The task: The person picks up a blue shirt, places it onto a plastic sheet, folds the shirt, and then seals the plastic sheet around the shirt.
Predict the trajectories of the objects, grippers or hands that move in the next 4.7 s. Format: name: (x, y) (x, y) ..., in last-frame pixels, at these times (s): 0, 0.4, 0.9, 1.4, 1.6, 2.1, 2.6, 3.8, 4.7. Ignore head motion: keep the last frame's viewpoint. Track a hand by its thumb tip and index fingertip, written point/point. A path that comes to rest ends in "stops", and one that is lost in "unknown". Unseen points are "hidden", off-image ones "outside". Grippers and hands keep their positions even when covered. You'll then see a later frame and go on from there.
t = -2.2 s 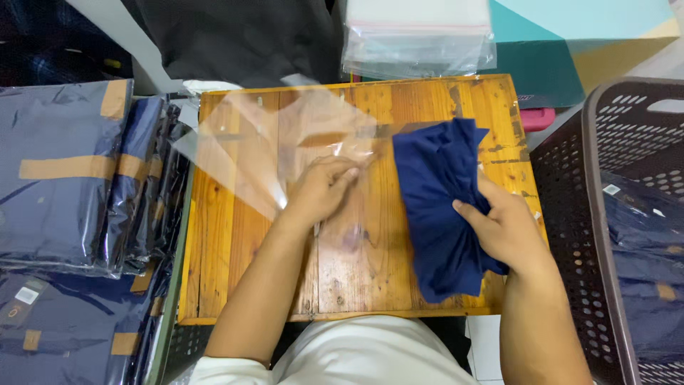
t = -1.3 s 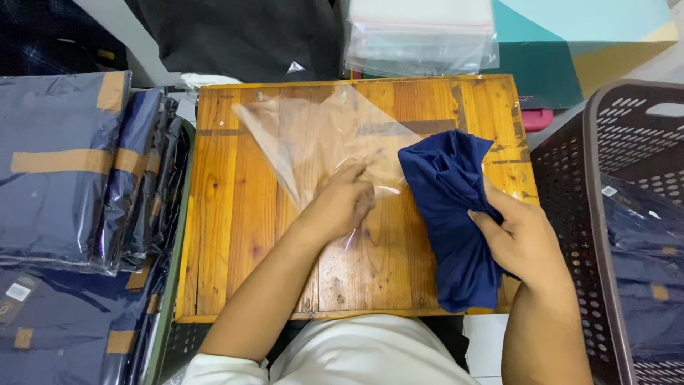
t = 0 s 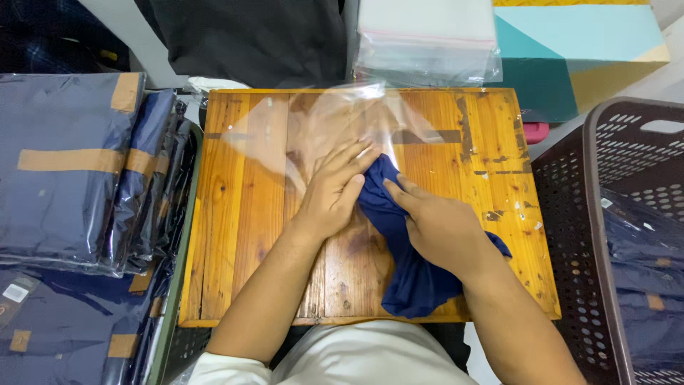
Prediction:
navy blue shirt with tan trim: (411, 248) (382, 218) (382, 192) (368, 184) (373, 179) (373, 168) (359, 175) (352, 177) (367, 176)
clear plastic bag: (331, 137) (380, 132) (358, 147) (366, 136) (370, 133) (373, 133) (357, 129) (350, 134) (353, 127)
left hand: (360, 175)/(380, 150) (389, 204)/(412, 182) (303, 156)/(300, 142) (309, 145)/(336, 135) (339, 159)/(335, 144) (381, 193)/(314, 137) (340, 182)/(298, 151) (312, 185)/(304, 158) (365, 164)/(376, 150)
right hand: (413, 220)/(387, 184) (390, 181)/(397, 163) (400, 181)/(400, 147) (389, 169)/(390, 142) (389, 161)/(396, 127) (386, 159)/(403, 124) (393, 179)/(390, 133) (376, 195)/(379, 160) (370, 148)/(380, 115)

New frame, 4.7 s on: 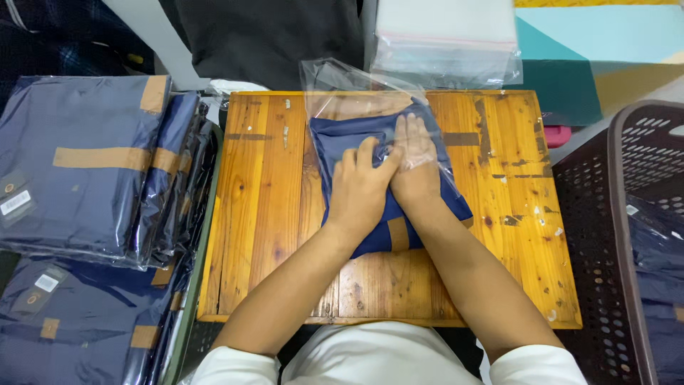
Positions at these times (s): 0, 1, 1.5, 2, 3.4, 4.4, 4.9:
navy blue shirt with tan trim: (385, 180) (387, 177) (389, 180) (382, 179) (374, 158) (388, 142) (375, 141)
clear plastic bag: (372, 130) (381, 141) (384, 149) (382, 136) (373, 134) (379, 115) (381, 133)
left hand: (384, 168)/(395, 153) (376, 219)/(374, 170) (342, 238)/(302, 203) (340, 220)/(319, 203) (422, 198)/(438, 186) (314, 157)/(338, 166) (341, 154)/(383, 157)
right hand: (388, 152)/(399, 119) (378, 212)/(389, 175) (454, 221)/(471, 205) (415, 226)/(423, 214) (381, 241)/(368, 233) (423, 197)/(402, 182) (400, 197)/(386, 190)

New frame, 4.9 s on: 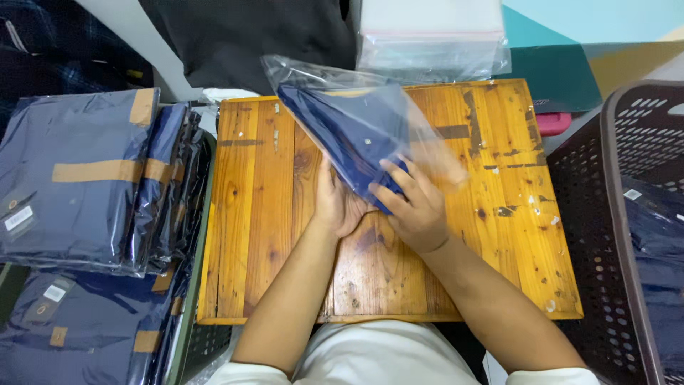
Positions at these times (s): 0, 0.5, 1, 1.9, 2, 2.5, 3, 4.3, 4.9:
navy blue shirt with tan trim: (358, 139) (354, 154) (344, 147) (340, 142) (343, 141) (348, 147) (355, 147) (364, 151) (358, 159)
clear plastic bag: (363, 130) (354, 154) (352, 151) (356, 154) (364, 156) (361, 161) (368, 166) (374, 163) (367, 175)
left hand: (326, 153)/(369, 155) (331, 168)/(357, 167) (314, 168)/(349, 170) (316, 169)/(322, 184) (310, 169)/(311, 178) (328, 176)/(316, 180) (316, 181)/(313, 176) (322, 182)/(318, 177) (327, 176)/(288, 155)
right hand: (384, 193)/(370, 187) (371, 214)/(353, 206) (358, 216)/(341, 191) (352, 213)/(334, 186) (361, 202)/(342, 189) (388, 190)/(396, 156) (362, 224)/(356, 177) (378, 190)/(398, 153) (411, 239)/(401, 206)

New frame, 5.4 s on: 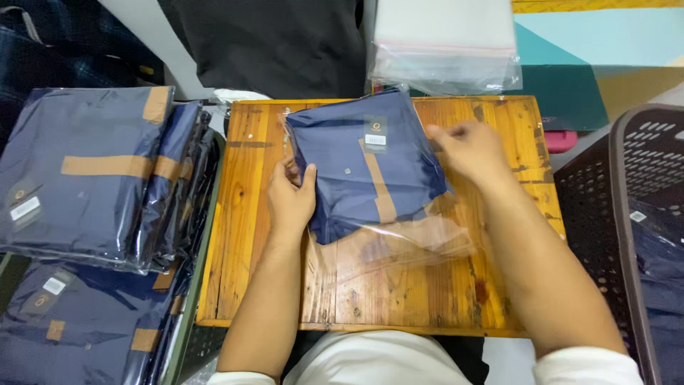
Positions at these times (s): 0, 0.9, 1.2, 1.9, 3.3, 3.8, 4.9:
navy blue shirt with tan trim: (366, 166) (375, 170) (374, 171) (374, 176) stops
left hand: (313, 166)/(294, 158) (316, 168)/(299, 158) (319, 166)/(305, 165) (324, 179)/(290, 148) (355, 162)/(320, 135) (345, 160)/(320, 133) (360, 167)/(338, 137)
right hand: (428, 126)/(445, 141) (413, 136)/(434, 158) (407, 130)/(420, 136) (414, 145)/(446, 138) (368, 171)/(381, 133) (382, 166)/(387, 130) (414, 157)/(421, 126)

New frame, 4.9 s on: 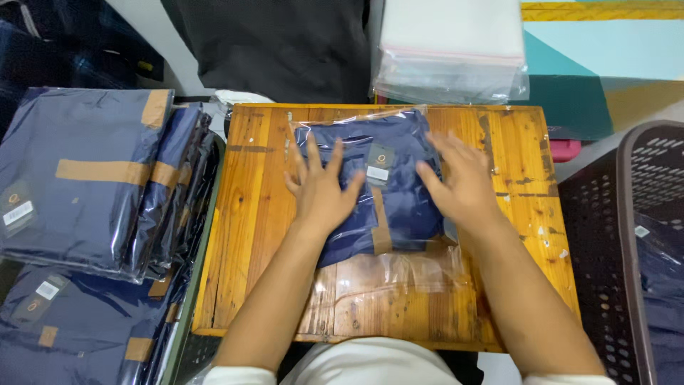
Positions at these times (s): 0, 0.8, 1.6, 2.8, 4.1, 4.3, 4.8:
navy blue shirt with tan trim: (372, 187) (371, 169) stops
clear plastic bag: (377, 201) (372, 182) stops
left hand: (361, 176)/(339, 144) (358, 231)/(361, 200) (312, 282)/(317, 253) (455, 260)/(458, 256) (451, 266)/(452, 255) (451, 262)/(452, 255) (448, 253)/(445, 252)
right hand: (416, 168)/(425, 136) (392, 229)/(398, 194) (467, 257)/(474, 240) (472, 252)/(475, 251) (461, 259)/(467, 248) (461, 258)/(466, 249) (454, 262)/(463, 249)

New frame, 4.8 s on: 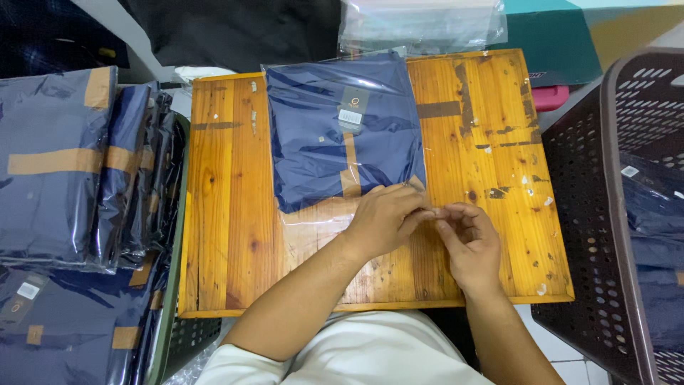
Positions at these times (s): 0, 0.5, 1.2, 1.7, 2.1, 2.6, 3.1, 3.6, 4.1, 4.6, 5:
navy blue shirt with tan trim: (344, 133) (347, 131) (350, 132) (347, 133) (347, 134) (346, 134) (338, 137) (342, 136) (350, 140) (353, 144) (359, 145)
clear plastic bag: (347, 150) (348, 148) (352, 146) (350, 151) (350, 150) (349, 146) (342, 158) (345, 153) (352, 160) (356, 164) (366, 159)
thin adhesive backing strip: hidden hidden hidden hidden (394, 225) (239, 246) hidden hidden hidden hidden hidden
left hand: (431, 213)/(427, 212) (426, 209)/(419, 211) (353, 182)/(354, 190) (395, 236)/(411, 231) (385, 251)/(387, 248) (155, 225)/(173, 241) (246, 226)/(231, 220) (291, 187)/(275, 185) (282, 196)/(281, 190) (289, 196)/(281, 198) (380, 269)/(364, 173)
right hand: (440, 222)/(448, 207) (427, 219)/(441, 191) (435, 220)/(436, 205) (429, 216)/(428, 211) (432, 214)/(433, 210) (438, 211)/(439, 207) (409, 272)/(413, 249) (418, 185)/(429, 176) (419, 188)/(420, 167) (412, 168)/(412, 163) (414, 136)/(416, 136)

